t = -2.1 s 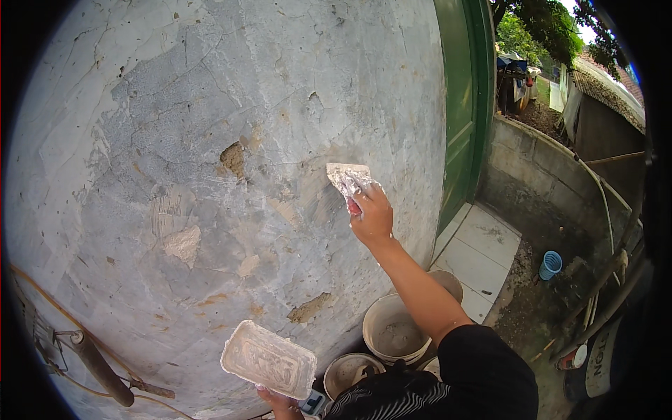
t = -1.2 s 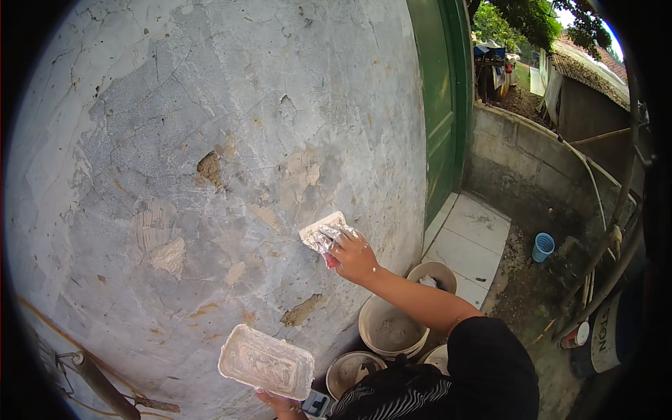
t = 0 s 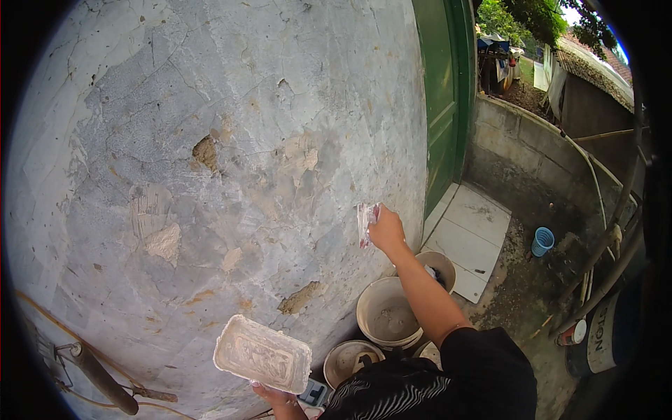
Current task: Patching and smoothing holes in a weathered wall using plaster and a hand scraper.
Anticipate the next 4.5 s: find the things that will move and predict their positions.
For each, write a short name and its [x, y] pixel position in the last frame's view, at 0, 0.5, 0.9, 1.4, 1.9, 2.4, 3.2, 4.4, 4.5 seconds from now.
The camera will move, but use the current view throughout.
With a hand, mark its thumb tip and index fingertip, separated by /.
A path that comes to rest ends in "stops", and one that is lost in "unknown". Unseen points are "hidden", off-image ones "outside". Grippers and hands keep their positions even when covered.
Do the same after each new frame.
rectangular plastic plaster tub: [262, 355] [257, 359] [258, 357] [257, 358] [256, 356] [254, 354] [254, 351] stops

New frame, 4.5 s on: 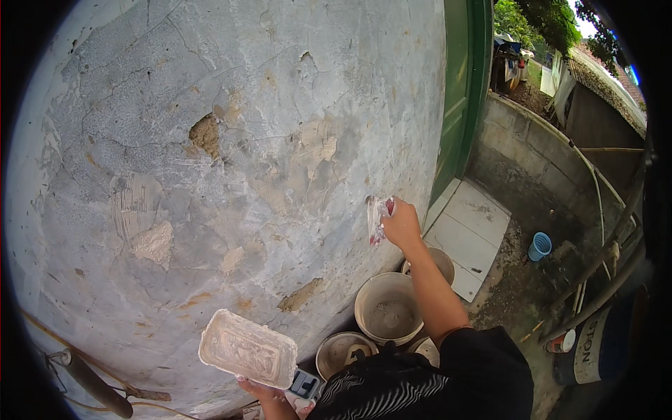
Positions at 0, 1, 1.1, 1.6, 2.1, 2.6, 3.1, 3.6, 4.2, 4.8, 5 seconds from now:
plaster-covered scraper with red handle: [377, 218] [384, 215] [380, 218] [377, 220] [379, 223] [377, 218] [376, 218] [377, 219] [359, 228] [367, 225] [363, 223]
right hand: [385, 215]/[389, 211] [391, 211]/[396, 209] [389, 212]/[393, 210] [385, 216]/[389, 214] [387, 218]/[389, 216] [385, 217]/[389, 214] [384, 214]/[389, 213] [384, 216]/[389, 216] [369, 229]/[373, 225] [374, 223]/[379, 219] [370, 220]/[375, 216]

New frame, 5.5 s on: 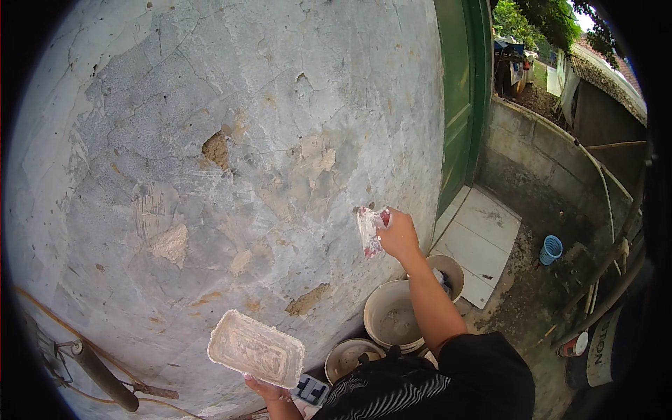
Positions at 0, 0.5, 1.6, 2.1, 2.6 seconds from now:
plaster-covered scraper with red handle: [371, 229] [365, 232] [363, 232] [360, 239] [287, 323]
left hand: [240, 376]/[245, 347] [240, 375]/[244, 346] [243, 377]/[244, 347] [244, 379]/[247, 346] [241, 371]/[249, 333]
right hand: [378, 224]/[382, 221] [374, 230]/[377, 228] [370, 228]/[375, 227] [365, 235]/[366, 234] [299, 327]/[291, 315]

